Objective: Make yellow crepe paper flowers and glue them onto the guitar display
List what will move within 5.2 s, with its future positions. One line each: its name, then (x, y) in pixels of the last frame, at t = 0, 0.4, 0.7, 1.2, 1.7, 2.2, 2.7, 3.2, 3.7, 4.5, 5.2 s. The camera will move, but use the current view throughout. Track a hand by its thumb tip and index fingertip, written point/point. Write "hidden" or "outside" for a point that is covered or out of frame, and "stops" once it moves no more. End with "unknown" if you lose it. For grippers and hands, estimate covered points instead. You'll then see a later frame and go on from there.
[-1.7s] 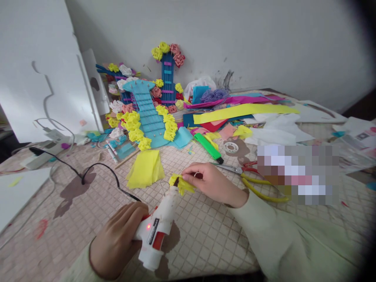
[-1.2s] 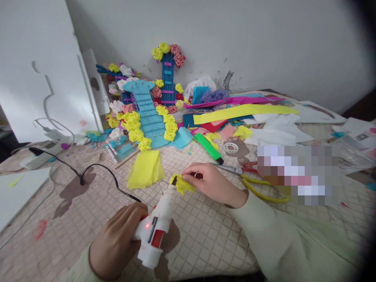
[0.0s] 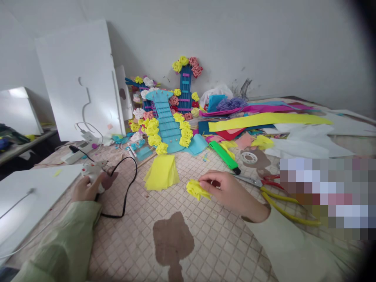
yellow crepe paper flower: (197, 190) (196, 190) (199, 188) (198, 187) (195, 188) (192, 187) (193, 187) (196, 192) (195, 186) (192, 188) (193, 182)
thin wooden stick: hidden hidden hidden (209, 182) (207, 183) (208, 184) (205, 185) (210, 190) (207, 186) (206, 185) (206, 181)
left hand: (104, 172)/(101, 184) (118, 190)/(120, 182) (198, 185)/(197, 180) (197, 187)/(197, 184) (196, 192)/(196, 186) (194, 192)/(196, 186) (194, 195)/(195, 185) (195, 195)/(200, 190) (195, 195)/(196, 184) (194, 193)/(194, 185) (195, 190)/(195, 177)
right hand: (202, 183)/(196, 185) (200, 184)/(196, 187) (201, 181)/(197, 184) (201, 182)/(195, 183) (200, 185)/(194, 183) (201, 186)/(195, 186) (201, 185)/(196, 183) (200, 194)/(199, 191) (200, 187)/(196, 186) (202, 186)/(191, 184) (196, 181)/(196, 174)

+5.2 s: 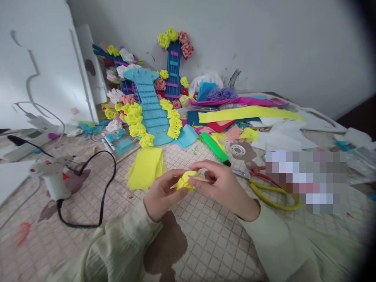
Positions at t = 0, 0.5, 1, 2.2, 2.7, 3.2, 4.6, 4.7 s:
yellow crepe paper flower: (186, 181) (187, 157) (188, 179) (185, 183) (184, 183) (183, 186) stops
thin wooden stick: (201, 179) (206, 151) hidden (199, 178) (196, 178) (195, 180) (190, 174) (190, 174)
left hand: (189, 190)/(189, 175) (188, 165)/(185, 152) (190, 184)/(189, 175) (187, 181)/(178, 182) (183, 180)/(183, 181) (186, 182)/(186, 181) (184, 178)/(188, 175) (184, 177)/(189, 176)
right hand: (191, 180)/(189, 171) (187, 161)/(187, 155) (191, 179)/(193, 177) (187, 181)/(184, 167) (189, 182)/(183, 170) (188, 183)/(182, 172) (195, 177)/(179, 176) (195, 177)/(180, 177)

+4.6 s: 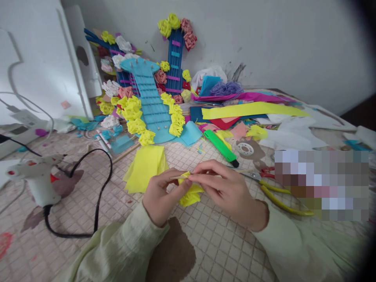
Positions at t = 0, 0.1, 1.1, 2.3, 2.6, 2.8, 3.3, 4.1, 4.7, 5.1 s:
yellow crepe paper flower: (190, 190) (190, 191) (195, 193) (191, 181) (191, 186) (191, 188) (190, 188) (196, 187) (197, 185) (197, 188)
thin wooden stick: (200, 177) (200, 177) (200, 178) (201, 176) (199, 177) (199, 177) (209, 175) stops
left hand: (191, 181)/(196, 178) (192, 180)/(197, 179) (195, 186)/(197, 175) (192, 181)/(188, 176) (189, 183)/(185, 178) (194, 184)/(187, 174) (191, 184)/(188, 178) (195, 185)/(190, 184) (192, 185)/(190, 183) (196, 184)/(190, 181)
right hand: (204, 180)/(187, 180) (204, 180)/(188, 181) (195, 180)/(197, 173) (198, 177)/(195, 178) (197, 178)/(194, 179) (196, 179)/(194, 178) (197, 181)/(198, 182) (195, 184)/(200, 184) (197, 181)/(198, 173) (196, 181)/(197, 174)

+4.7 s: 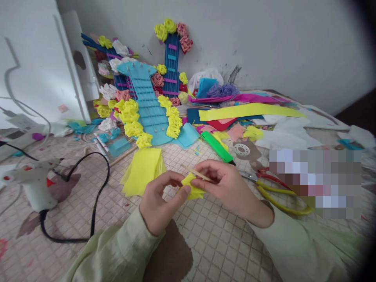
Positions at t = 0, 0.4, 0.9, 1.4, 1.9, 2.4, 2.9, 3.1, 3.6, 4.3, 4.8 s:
yellow crepe paper flower: (193, 187) (193, 190) (189, 194) (183, 191) (186, 195) (187, 195) (191, 196) (191, 195) (188, 189) (187, 184) (186, 184)
thin wooden stick: (201, 175) (201, 176) (193, 178) (202, 175) (197, 178) (198, 178) (202, 181) (206, 181) (202, 179) (201, 181) (202, 182)
left hand: (188, 187)/(186, 185) (192, 186)/(186, 183) (189, 187)/(184, 189) (184, 182)/(176, 185) (186, 183)/(186, 178) (186, 183)/(187, 179) (189, 188)/(191, 180) (189, 187)/(190, 179) (184, 182)/(186, 177) (185, 182)/(183, 171) (188, 186)/(185, 172)
right hand: (192, 183)/(193, 175) (192, 183)/(193, 176) (188, 187)/(189, 179) (196, 178)/(193, 183) (193, 181)/(189, 181) (193, 181)/(190, 181) (191, 183)/(192, 178) (193, 184)/(193, 177) (192, 182)/(189, 182) (194, 184)/(189, 181) (195, 186)/(194, 185)

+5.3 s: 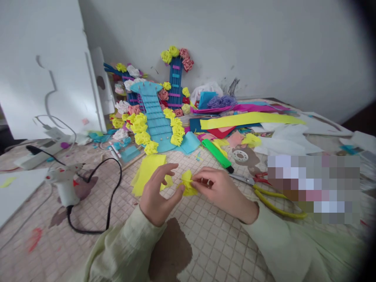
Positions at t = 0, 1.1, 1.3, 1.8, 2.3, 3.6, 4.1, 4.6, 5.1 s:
white hot glue gun: (63, 181) (58, 180) (91, 203) (165, 234) (165, 236) hidden (71, 179) stops
left hand: (182, 186)/(180, 169) (79, 185)/(75, 189) (107, 205)/(105, 193) (158, 245)/(159, 229) (161, 246)/(156, 240) unknown

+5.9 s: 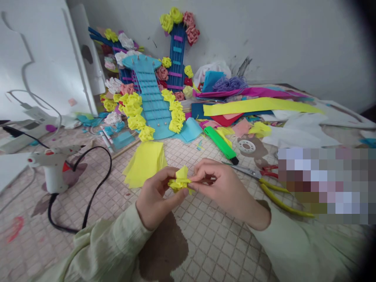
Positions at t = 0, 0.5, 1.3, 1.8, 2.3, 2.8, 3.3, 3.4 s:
yellow crepe paper flower: (181, 180) (182, 179) (170, 164) (186, 182) (186, 188) (186, 190) stops
thin wooden stick: (199, 182) (198, 179) (207, 163) (199, 174) (197, 177) (212, 178) (198, 178) (199, 177)
left hand: (188, 190)/(185, 179) (188, 190)/(184, 178) (173, 169)/(168, 160) (189, 185)/(186, 172) (187, 181)/(185, 175) (185, 176)/(184, 176) (185, 181)/(185, 175) (185, 182)/(186, 174)
right hand: (191, 184)/(197, 189) (190, 182)/(196, 186) (203, 164)/(200, 166) (192, 177)/(186, 171) (194, 177)/(181, 177) (194, 179)/(183, 181) (189, 180)/(185, 175) (191, 178)/(186, 175)

